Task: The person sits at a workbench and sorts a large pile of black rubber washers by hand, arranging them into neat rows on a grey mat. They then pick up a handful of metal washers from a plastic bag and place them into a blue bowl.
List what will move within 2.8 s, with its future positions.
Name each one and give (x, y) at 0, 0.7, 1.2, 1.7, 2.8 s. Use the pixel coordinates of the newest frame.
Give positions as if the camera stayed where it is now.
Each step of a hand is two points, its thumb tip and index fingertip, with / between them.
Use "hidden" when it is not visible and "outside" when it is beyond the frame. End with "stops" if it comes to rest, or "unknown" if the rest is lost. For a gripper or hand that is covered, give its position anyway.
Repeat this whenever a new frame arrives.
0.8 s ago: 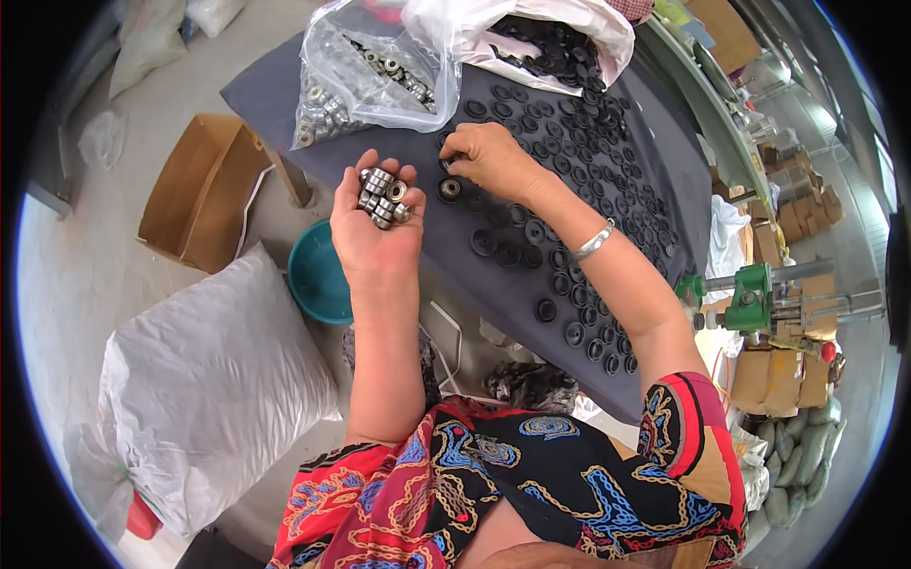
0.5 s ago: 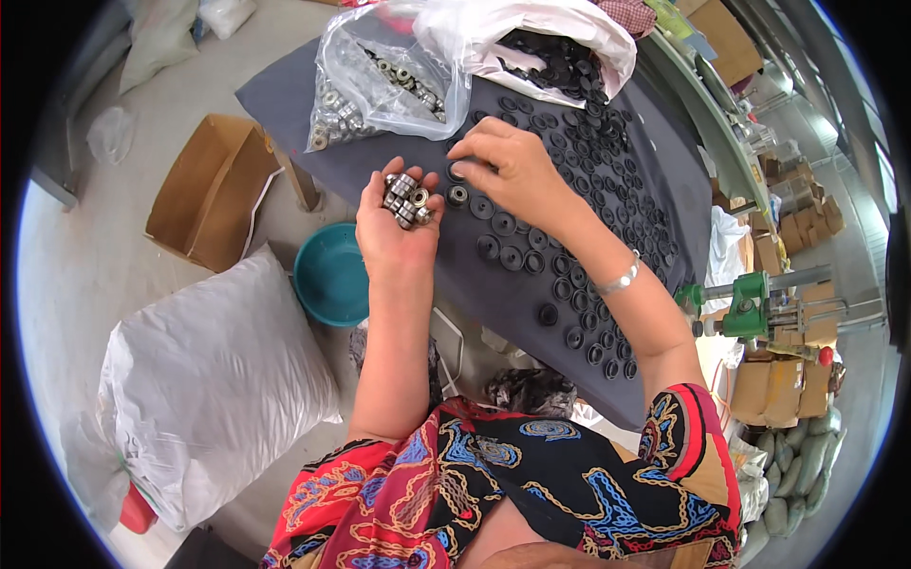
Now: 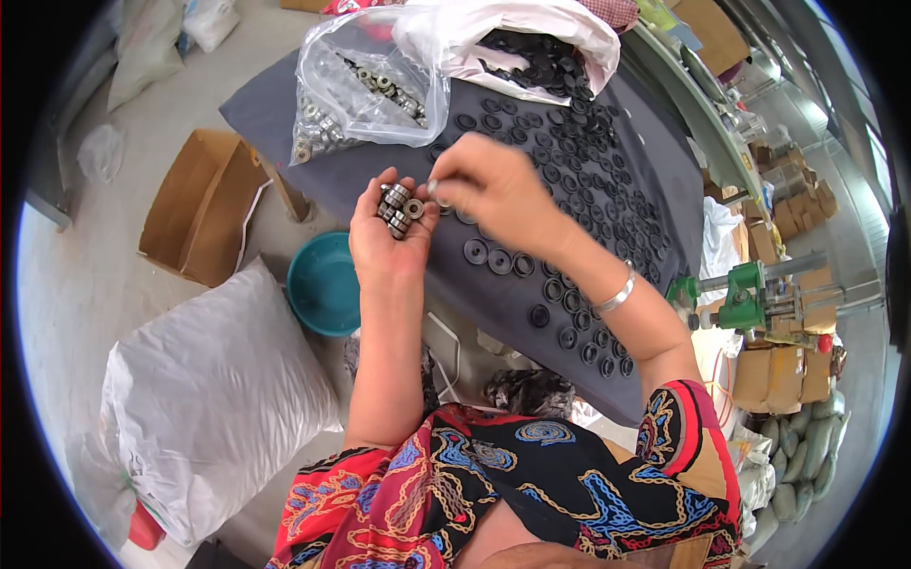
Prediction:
handful of metal bearings: (399, 209) (432, 210) (384, 206) (389, 209) (483, 233)
small metal bearing: hidden (445, 177) (459, 149) (444, 152) (443, 152)
left hand: (375, 181)/(396, 172) (426, 173)/(426, 176) (357, 181)/(377, 170) (360, 182)/(382, 169) (479, 188)/(501, 183)
right hand: (439, 191)/(439, 182) (445, 183)/(431, 165) (460, 158)/(449, 148) (444, 153)/(436, 151) (497, 203)/(477, 199)

